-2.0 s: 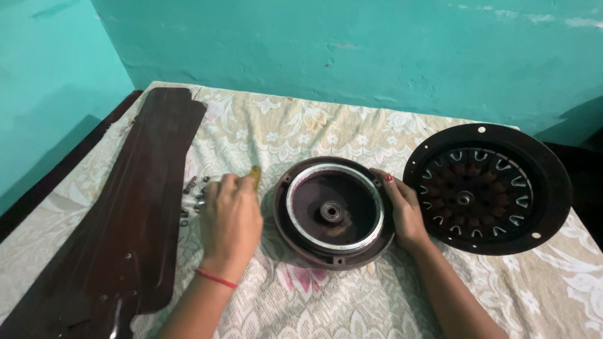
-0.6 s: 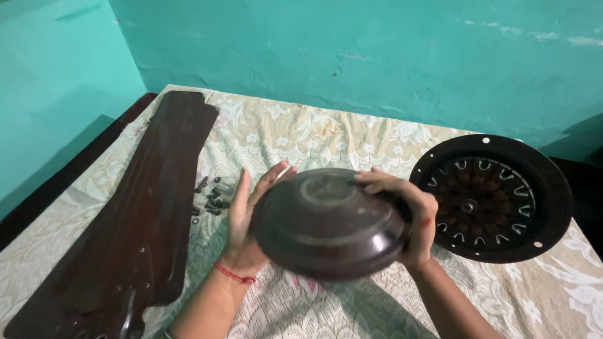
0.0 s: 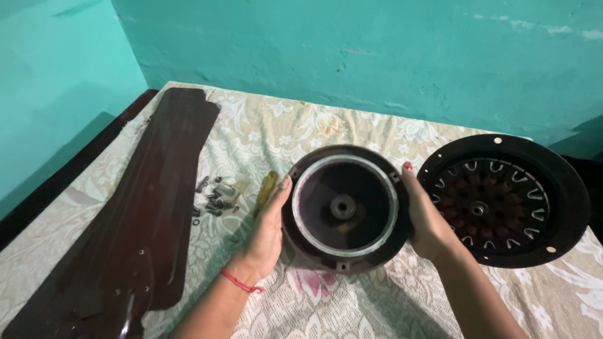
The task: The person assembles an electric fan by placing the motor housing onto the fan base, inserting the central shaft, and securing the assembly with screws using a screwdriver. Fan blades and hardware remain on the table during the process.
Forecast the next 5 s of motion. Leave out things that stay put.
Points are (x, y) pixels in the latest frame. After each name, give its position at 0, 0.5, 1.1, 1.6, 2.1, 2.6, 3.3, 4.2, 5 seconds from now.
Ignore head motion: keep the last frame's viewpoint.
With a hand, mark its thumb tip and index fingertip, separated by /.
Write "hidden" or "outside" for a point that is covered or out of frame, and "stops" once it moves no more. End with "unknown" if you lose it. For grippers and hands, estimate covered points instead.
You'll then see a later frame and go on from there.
round motor cover with silver ring: (345, 209) (342, 222) (343, 217) (338, 217) (341, 217) (349, 211) stops
motor housing with stator and long shaft: (502, 201) (502, 201) (502, 201) (502, 201) (502, 201) (502, 201) (502, 195) (507, 187) (501, 196)
left hand: (286, 185)/(289, 175) (296, 195)/(302, 184) (287, 203)/(290, 188) (282, 202)/(287, 186) (283, 200)/(285, 186) (309, 213)/(292, 181) (397, 267)/(401, 228) (508, 245)/(482, 164) (503, 252)/(483, 174)
right hand: (409, 170)/(375, 186) (380, 188)/(397, 221) (404, 213)/(397, 216) (407, 215)/(394, 203) (405, 213)/(401, 202) (399, 223)/(406, 203) outside/(563, 175) (583, 210)/(523, 174) (579, 168)/(536, 167)

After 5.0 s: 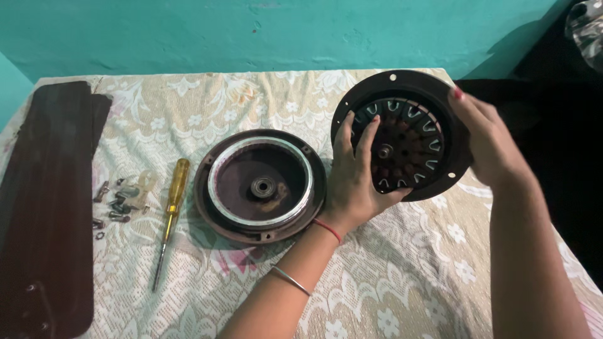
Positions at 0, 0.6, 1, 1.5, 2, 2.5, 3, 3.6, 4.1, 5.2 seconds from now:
left hand: (411, 190)/(374, 118) (414, 193)/(412, 127) (412, 193)/(419, 125) (431, 183)/(355, 102) (425, 189)/(417, 119) (426, 187)/(423, 115) (391, 163)/(465, 166) (420, 170)/(316, 102) (382, 161)/(466, 178) (382, 219)/(357, 136)
right hand: (458, 93)/(431, 99) (458, 84)/(441, 107) (445, 90)/(422, 95) (427, 83)/(409, 76) (450, 99)/(411, 100) (447, 100)/(418, 96) (451, 97)/(419, 96) (456, 94)/(435, 91) (460, 96)/(432, 95) (478, 87)/(424, 100)

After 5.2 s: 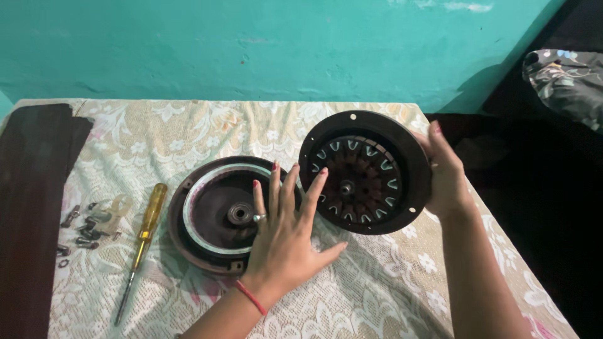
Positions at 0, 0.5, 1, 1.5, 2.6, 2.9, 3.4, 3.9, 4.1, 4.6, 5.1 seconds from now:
motor housing with stator and long shaft: (366, 172) (372, 179) (343, 206) (283, 195) (235, 163) (235, 184) (229, 204) (226, 219) (223, 225) (223, 222) (216, 227)
left hand: (346, 248)/(321, 169) (288, 256)/(268, 216) (232, 235)/(224, 199) (226, 159)/(236, 140) (230, 272)/(212, 231) (168, 232)/(159, 199) (205, 240)/(160, 193) (199, 257)/(164, 197) (221, 287)/(157, 207) (219, 283)/(159, 210) (218, 293)/(153, 205)
right hand: (434, 128)/(389, 135) (410, 152)/(387, 163) (442, 124)/(400, 150) (327, 59)/(312, 119) (281, 19)/(277, 87) (248, 52)/(254, 107) (234, 81)/(245, 132) (233, 115)/(238, 160) (238, 118)/(238, 163) (253, 120)/(245, 166) (256, 129)/(248, 175)

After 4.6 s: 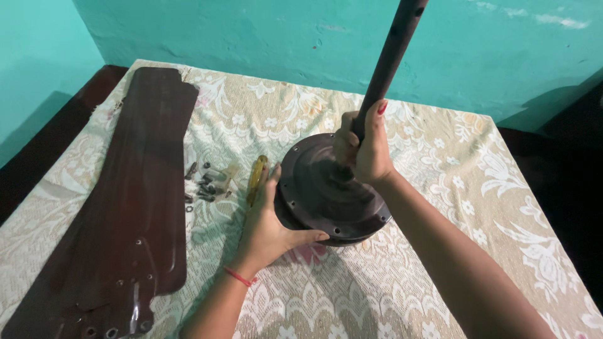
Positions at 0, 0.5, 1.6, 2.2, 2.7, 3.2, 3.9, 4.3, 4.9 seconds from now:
motor housing with stator and long shaft: (336, 186) (332, 190) (332, 192) (334, 190) (332, 188) (329, 193) stops
left hand: (324, 236)/(278, 166) (332, 243)/(282, 161) (331, 254)/(280, 161) (333, 250)/(273, 159) (335, 248)/(275, 160) (331, 252)/(283, 163) (332, 246)/(282, 161) stops
right hand: (388, 100)/(360, 140) (383, 109)/(358, 149) (361, 122)/(341, 146) (345, 249)/(388, 173) (340, 247)/(377, 177) (338, 257)/(383, 176) (340, 255)/(388, 176) (338, 247)/(383, 176) (335, 250)/(382, 181)

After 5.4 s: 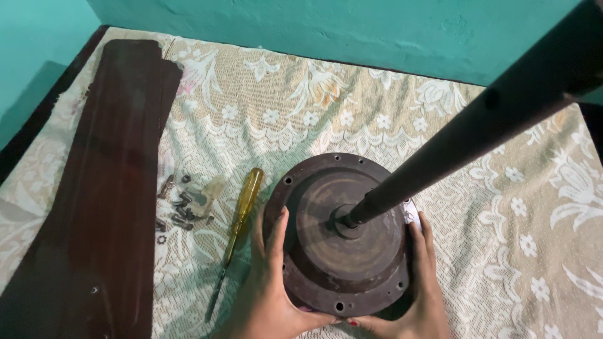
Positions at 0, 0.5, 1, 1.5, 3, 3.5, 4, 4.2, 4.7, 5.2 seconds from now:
motor housing with stator and long shaft: (340, 232) (340, 231) (347, 219) (347, 219) (343, 221) (343, 221) (341, 226) (347, 227) (360, 215) (360, 215)
yellow-handled screwdriver: (235, 232) (235, 232) (244, 206) (280, 282) (425, 304) (464, 303) outside outside outside (241, 309)
left hand: (342, 318)/(277, 210) (346, 323)/(285, 215) (247, 221)/(238, 195) (295, 332)/(281, 300) (503, 326)/(482, 291) (563, 316)/(532, 301) outside outside outside (266, 229)/(246, 227)
right hand: (347, 321)/(416, 221) (356, 326)/(411, 216) (354, 313)/(357, 300) (352, 327)/(371, 307) (353, 320)/(437, 237) (358, 323)/(425, 239) (355, 332)/(427, 241) (359, 336)/(417, 246) (367, 319)/(366, 309) (370, 313)/(365, 299)

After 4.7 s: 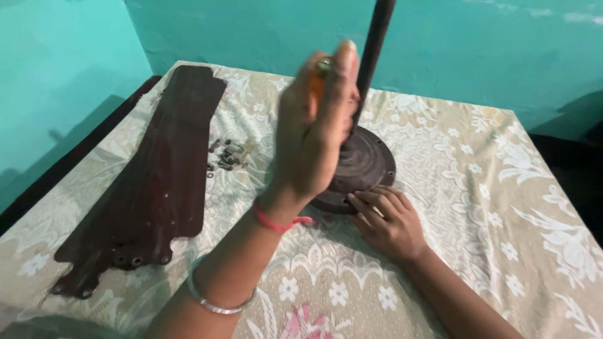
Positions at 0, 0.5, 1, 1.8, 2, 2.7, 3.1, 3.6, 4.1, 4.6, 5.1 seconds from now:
yellow-handled screwdriver: (318, 104) (272, 170) (248, 206) stops
left hand: (339, 78)/(347, 110) (285, 149)/(270, 155) (209, 152)/(213, 153) (206, 163)/(209, 165) (209, 168)/(210, 168) (230, 166)/(232, 168) (234, 159)/(232, 162) (228, 158)/(235, 156) (236, 152)/(236, 150) (197, 133)/(196, 132) (222, 165)/(223, 165)
right hand: (353, 217)/(351, 196) (356, 217)/(351, 194) (359, 227)/(357, 198) (363, 220)/(358, 194) (359, 220)/(357, 192) (359, 220)/(357, 193) (359, 221)/(357, 194) (364, 218)/(368, 173) stops

